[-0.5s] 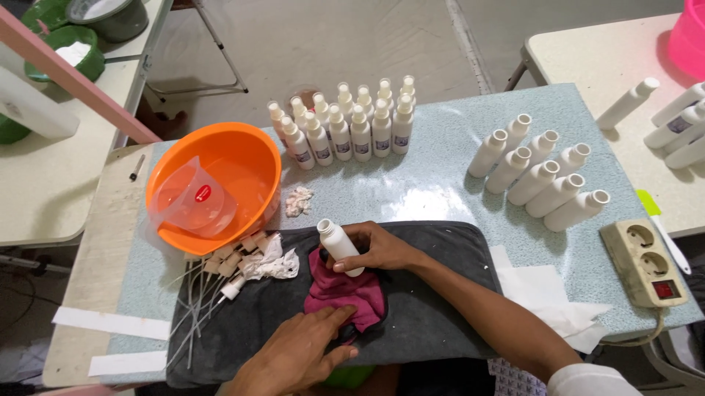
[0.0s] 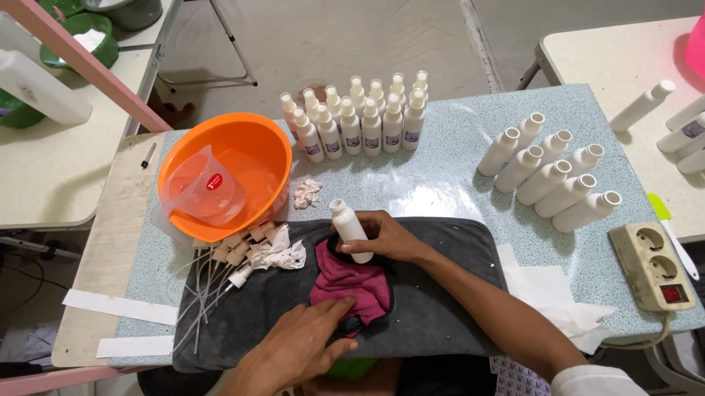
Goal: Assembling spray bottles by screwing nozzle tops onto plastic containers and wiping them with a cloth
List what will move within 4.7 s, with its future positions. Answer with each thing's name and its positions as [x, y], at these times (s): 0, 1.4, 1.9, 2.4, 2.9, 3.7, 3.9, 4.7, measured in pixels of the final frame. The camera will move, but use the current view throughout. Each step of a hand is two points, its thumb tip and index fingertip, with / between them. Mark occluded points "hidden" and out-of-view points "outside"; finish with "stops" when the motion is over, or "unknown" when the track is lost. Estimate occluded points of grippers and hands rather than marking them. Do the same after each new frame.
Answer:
open white plastic bottle: [351, 232] [365, 223] [385, 206] [397, 203] [383, 206] [361, 225] [360, 230] [357, 240]
crumpled white tissue: [278, 252] [278, 252] [291, 250] [317, 241] [318, 246] [337, 204] [345, 206] [338, 219]
left hand: [354, 342]/[357, 297] [274, 285]/[275, 242] [290, 269]/[295, 259] [317, 253]/[319, 253] [317, 257]/[315, 235] [344, 232]/[352, 218] [339, 231]/[353, 223] [343, 234]/[340, 216]
right hand: [342, 250]/[333, 233] [381, 209]/[340, 218] [392, 183]/[369, 207] [400, 181]/[372, 198] [391, 184]/[359, 199] [353, 240]/[344, 212] [350, 242]/[347, 214] [349, 257]/[337, 232]

